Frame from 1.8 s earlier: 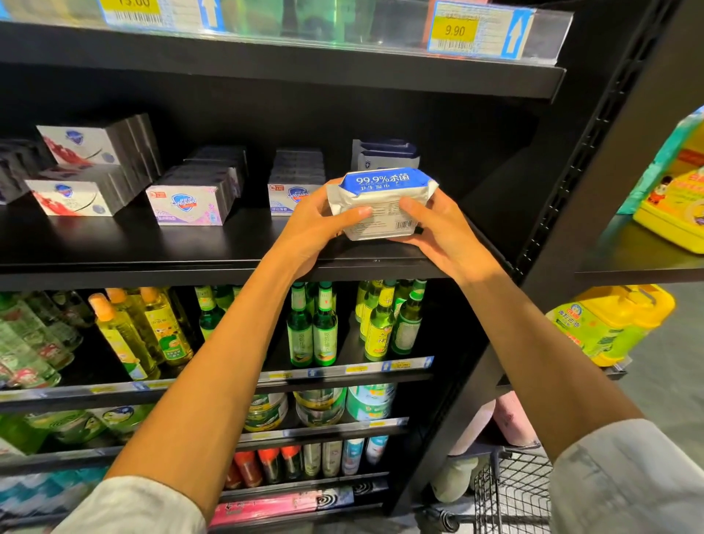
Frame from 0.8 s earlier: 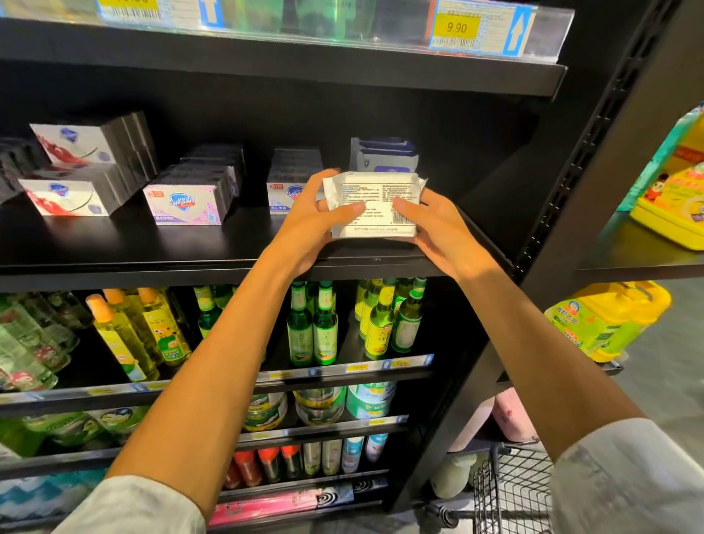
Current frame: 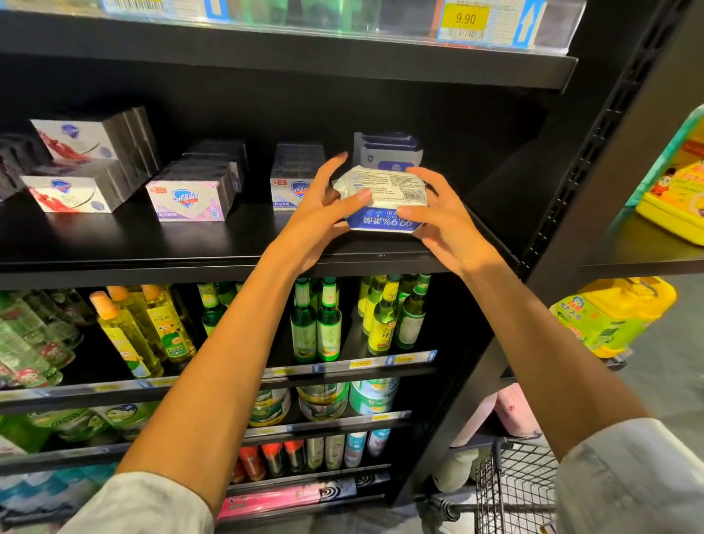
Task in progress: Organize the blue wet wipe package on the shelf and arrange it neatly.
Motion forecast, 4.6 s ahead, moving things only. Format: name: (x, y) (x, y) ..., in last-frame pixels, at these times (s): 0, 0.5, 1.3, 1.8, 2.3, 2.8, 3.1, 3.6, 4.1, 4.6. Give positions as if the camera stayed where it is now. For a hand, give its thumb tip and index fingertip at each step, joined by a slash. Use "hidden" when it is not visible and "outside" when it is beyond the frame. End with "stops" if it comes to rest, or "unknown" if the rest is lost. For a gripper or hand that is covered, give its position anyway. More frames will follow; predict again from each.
blue and white wet wipe pack: (381, 199) (381, 198) (388, 187) (378, 198) (295, 210) (276, 204) stops
blue and white wet wipe pack: (391, 160) (391, 160) (391, 160) (391, 160) (391, 160) (391, 160) (391, 160) (391, 160) (374, 166) (406, 177)
left hand: (369, 197)/(351, 163) (371, 214)/(361, 179) (371, 209)/(357, 171) (369, 211)/(354, 187) (293, 218)/(276, 198) (278, 218)/(241, 176) (270, 224)/(243, 185) (362, 261)/(353, 232) (363, 260)/(354, 233) (366, 253)/(353, 225)
right hand: (396, 211)/(403, 177) (398, 202)/(407, 171) (398, 203)/(404, 177) (395, 197)/(394, 186) (361, 249)/(362, 220) (361, 266)/(359, 229) (370, 221)/(368, 215) (392, 189)/(427, 156) (377, 186)/(406, 166) (402, 188)/(420, 173)

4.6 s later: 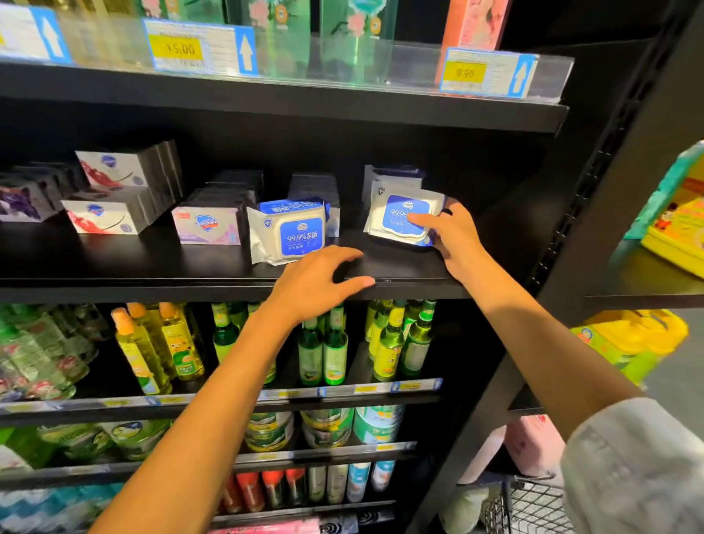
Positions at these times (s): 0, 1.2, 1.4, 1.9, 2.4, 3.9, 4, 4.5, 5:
blue and white wet wipe pack: (404, 214) (407, 223) (407, 224) (402, 225) (410, 226) (405, 230) stops
left hand: (371, 278)/(360, 252) (384, 223)/(375, 215) (391, 241)/(363, 186) (381, 232)/(374, 207) (388, 243)/(379, 206) (385, 242)/(369, 213) (384, 239)/(370, 214) (384, 223)/(379, 219) (388, 242)/(373, 205)
right hand: (407, 218)/(425, 205) (402, 246)/(415, 203) (406, 243)/(416, 206) (403, 243)/(419, 197) (409, 237)/(418, 204) (413, 232)/(411, 213) (409, 235)/(410, 212) (407, 248)/(419, 209) (410, 236)/(418, 211)

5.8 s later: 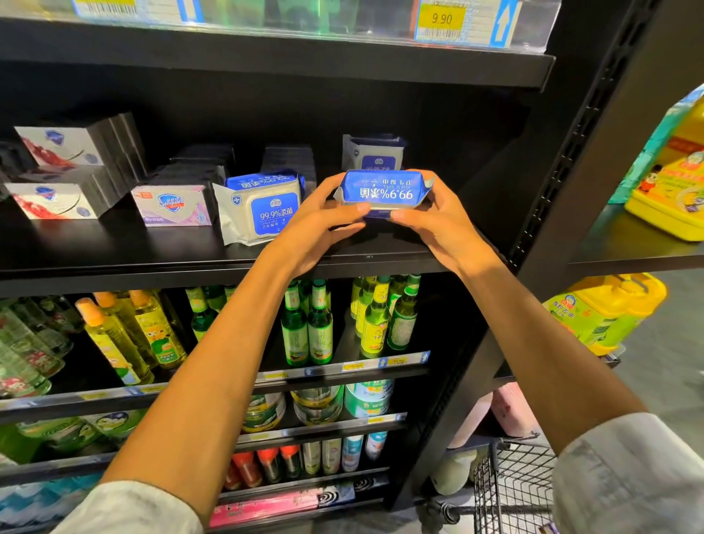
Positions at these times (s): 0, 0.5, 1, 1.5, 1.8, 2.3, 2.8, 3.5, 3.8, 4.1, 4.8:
blue and white wet wipe pack: (382, 193) (375, 200) (317, 215) (276, 218) (272, 214) stops
blue and white wet wipe pack: (374, 156) (374, 156) (374, 156) (374, 156) (374, 156) (374, 156) (374, 156) (360, 163) (367, 172) (382, 186) (405, 186)
left hand: (368, 208)/(358, 183) (370, 217)/(353, 189) (316, 224)/(295, 200) (272, 222)/(234, 190) (265, 217)/(227, 180) (303, 248)/(288, 227) (371, 269)/(369, 233) (372, 269)/(369, 232) (374, 271)/(370, 233) (376, 261)/(366, 243) (382, 200)/(355, 174)
right hand: (391, 212)/(399, 180) (390, 205)/(392, 183) (362, 246)/(365, 204) (359, 272)/(353, 229) (358, 271)/(353, 230) (370, 215)/(368, 209) (385, 191)/(402, 168) (366, 175)/(387, 159) (372, 184)/(392, 166) (388, 189)/(405, 181) (404, 194)/(409, 184)

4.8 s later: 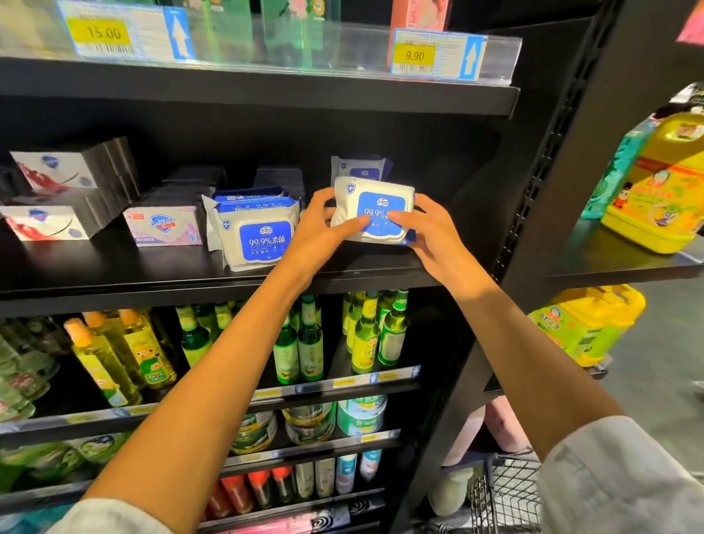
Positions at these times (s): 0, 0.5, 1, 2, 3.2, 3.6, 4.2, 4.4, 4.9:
left hand: (367, 218)/(342, 194) (359, 209)/(344, 209) (364, 211)/(335, 196) (363, 228)/(351, 197) (360, 211)/(351, 197) (364, 226)/(351, 205) (359, 217)/(350, 212) (361, 214)/(343, 198) (365, 236)/(354, 203)
right hand: (388, 212)/(393, 203) (378, 223)/(397, 184) (378, 234)/(387, 194) (374, 235)/(385, 187) (386, 218)/(386, 200) (388, 219)/(384, 204) (377, 246)/(386, 189) (383, 236)/(390, 199) (389, 218)/(389, 196)

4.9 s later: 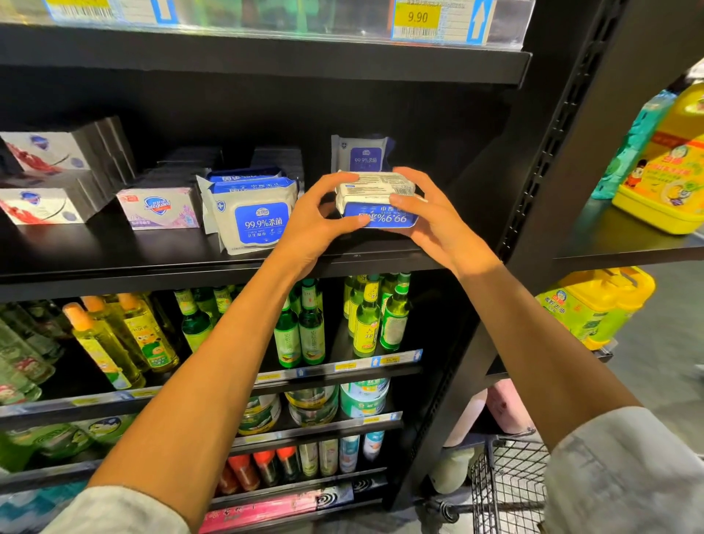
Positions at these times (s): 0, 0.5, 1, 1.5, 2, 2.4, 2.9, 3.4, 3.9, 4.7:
blue and white wet wipe pack: (376, 200) (375, 197) (373, 193) (367, 195) (321, 202) (307, 205) (292, 198) stops
left hand: (366, 217)/(354, 182) (362, 202)/(351, 181) (366, 211)/(347, 186) (367, 212)/(340, 185) (332, 212)/(293, 194) (318, 217)/(275, 194) (313, 245)/(293, 218) (361, 266)/(349, 231) (363, 263)/(347, 225) (363, 266)/(349, 233)
right hand: (391, 198)/(391, 176) (382, 218)/(389, 180) (389, 199)/(389, 181) (379, 211)/(385, 186) (364, 225)/(366, 209) (352, 262)/(352, 231) (363, 224)/(360, 222) (374, 185)/(389, 170) (369, 166)/(394, 141) (369, 178)/(393, 158)

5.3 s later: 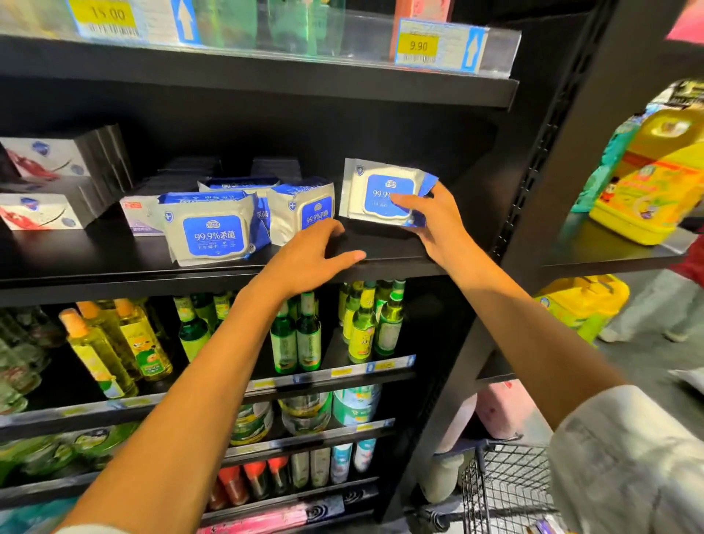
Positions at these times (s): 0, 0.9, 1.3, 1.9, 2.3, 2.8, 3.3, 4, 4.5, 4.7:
blue and white wet wipe pack: (385, 194) (378, 211) (377, 207) (384, 211) (381, 210) (394, 203) (385, 209) (375, 211) (380, 210) (389, 201)
left hand: (362, 254)/(345, 232) (363, 217)/(351, 205) (359, 206)/(354, 207) (369, 227)/(352, 182) (360, 214)/(351, 191) (375, 235)/(358, 186) (364, 222)/(356, 201) (360, 221)/(349, 198) (355, 202)/(359, 208) (347, 190)/(347, 190)
right hand: (392, 198)/(402, 184) (386, 214)/(389, 197) (380, 236)/(391, 186) (388, 220)/(391, 198) (381, 235)/(391, 179) (390, 220)/(393, 192) (387, 219)/(390, 195) (390, 216)/(389, 194) (387, 231)/(393, 187) (399, 213)/(402, 188)

